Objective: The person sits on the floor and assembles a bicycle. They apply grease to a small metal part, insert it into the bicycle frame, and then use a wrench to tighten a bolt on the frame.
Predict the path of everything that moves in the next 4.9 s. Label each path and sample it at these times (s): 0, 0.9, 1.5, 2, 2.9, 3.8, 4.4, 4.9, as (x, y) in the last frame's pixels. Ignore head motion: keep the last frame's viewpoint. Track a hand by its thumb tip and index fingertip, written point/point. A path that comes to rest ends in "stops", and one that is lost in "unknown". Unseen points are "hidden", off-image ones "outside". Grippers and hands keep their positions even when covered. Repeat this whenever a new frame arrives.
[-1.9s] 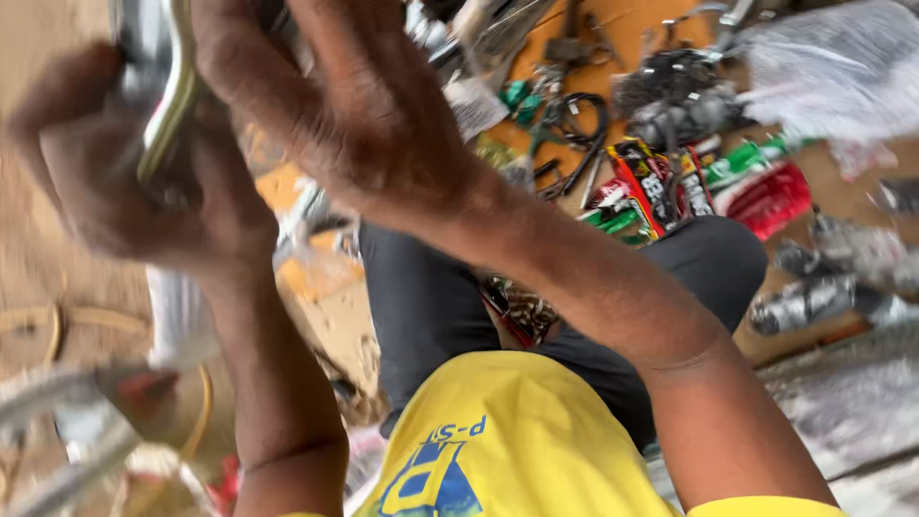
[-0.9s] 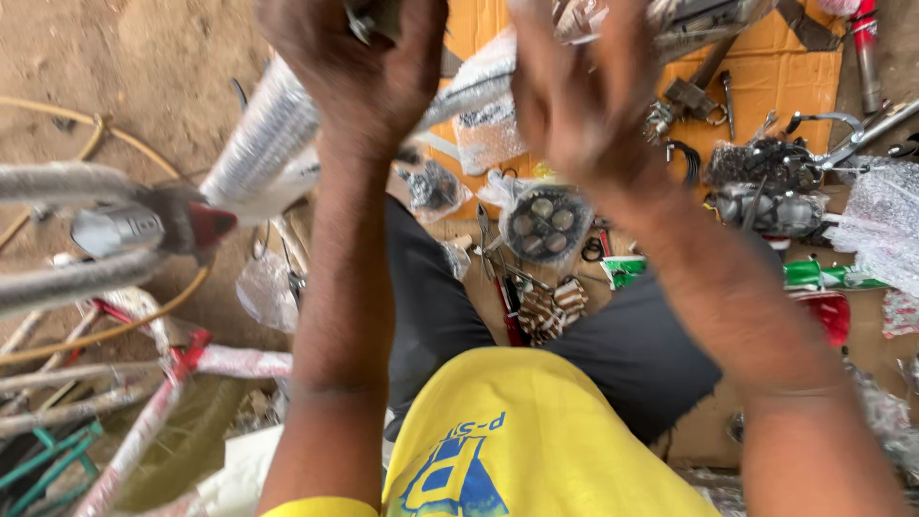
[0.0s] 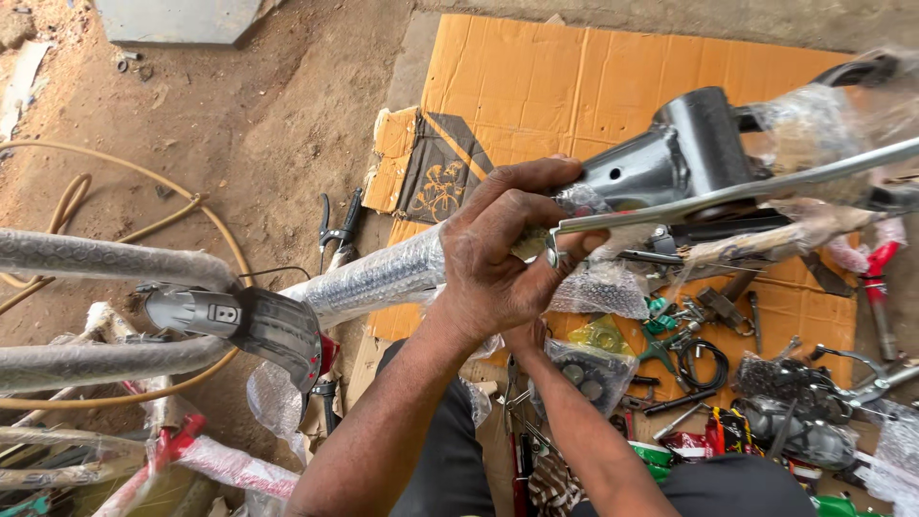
large double open-ended wrench: hidden (664, 308) (822, 223) (638, 317) (871, 208) (545, 335) (579, 301) (595, 290)
silver metal bracket with bent ends: (732, 194) (717, 325) (709, 293) (724, 295) (744, 305) (788, 298) (730, 302) (765, 249)
left hand: (597, 234)/(567, 214) (596, 259)/(557, 222) (587, 255)/(555, 219) (588, 257)/(566, 225) (586, 273)/(585, 225) (595, 309)/(586, 251) (585, 323)/(550, 274) (663, 280)/(691, 116)
right hand: (496, 317)/(500, 309) (663, 329)/(639, 322) (777, 228)/(806, 231) (646, 308)/(622, 316) (818, 216)/(859, 217) (595, 322)/(534, 331) (596, 298)/(550, 281) (604, 279)/(567, 288)

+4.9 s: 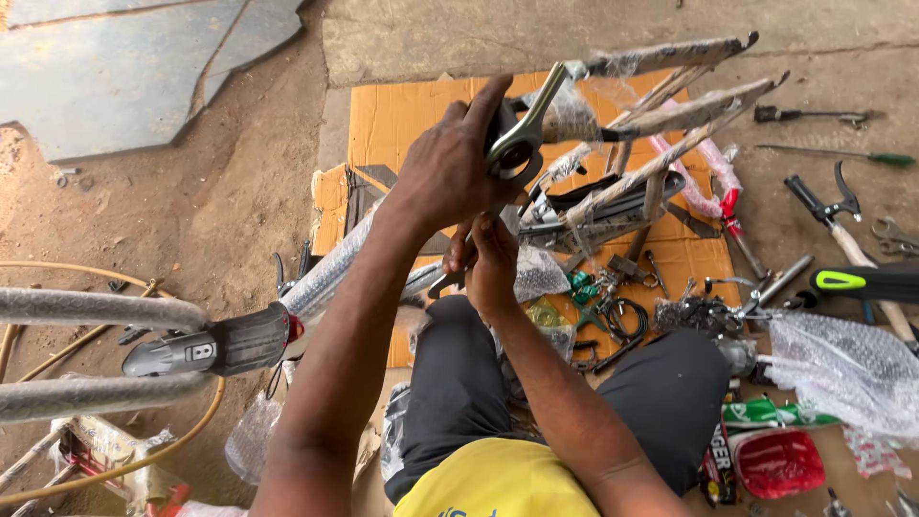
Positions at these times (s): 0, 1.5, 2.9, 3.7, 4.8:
large double open-ended wrench: (484, 230) (519, 296) (339, 183) (351, 174) (383, 187)
silver metal bracket with bent ends: (523, 134) (502, 195) (502, 195) (489, 184) (513, 186)
left hand: (516, 200)/(496, 81) (471, 325)/(449, 272) (389, 187)/(348, 204) (413, 176)/(373, 199) (424, 184)/(399, 175)
right hand: (487, 218)/(465, 234) (533, 291)/(494, 281) (567, 150)/(580, 157) (479, 222)/(455, 217) (483, 171)/(449, 164)

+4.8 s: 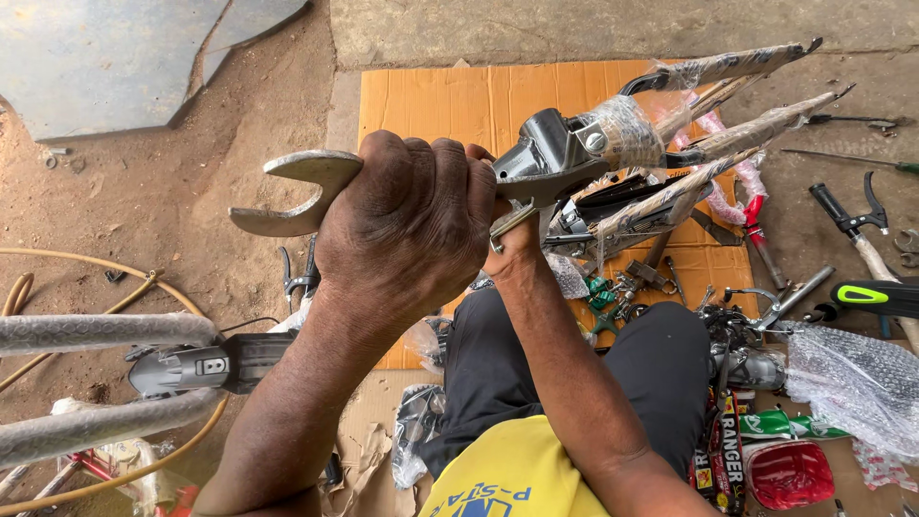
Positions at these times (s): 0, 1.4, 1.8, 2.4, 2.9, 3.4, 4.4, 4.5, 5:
large double open-ended wrench: (424, 190) hidden (444, 191) (402, 188) (415, 201) (436, 206) (431, 192) stops
wooden-handled hammer: (653, 256) (653, 256) (656, 235) (677, 302) (533, 451) (533, 477) (525, 417) (515, 390) (498, 399)
left hand: (468, 187)/(442, 176) (462, 213)/(455, 179) (440, 220)/(457, 169) (496, 199)/(423, 193) (499, 209)/(424, 209) (496, 206)/(421, 209) (499, 203)/(428, 193) (497, 201)/(427, 193) (500, 207)/(429, 207)
right hand: (508, 164)/(473, 156) (645, 252)/(648, 252) (644, 253)/(642, 247) (642, 306)/(634, 296) (552, 306)/(521, 294) (552, 312)/(519, 302) (535, 317)/(494, 330) (532, 320)/(491, 326) (478, 369)/(483, 368)

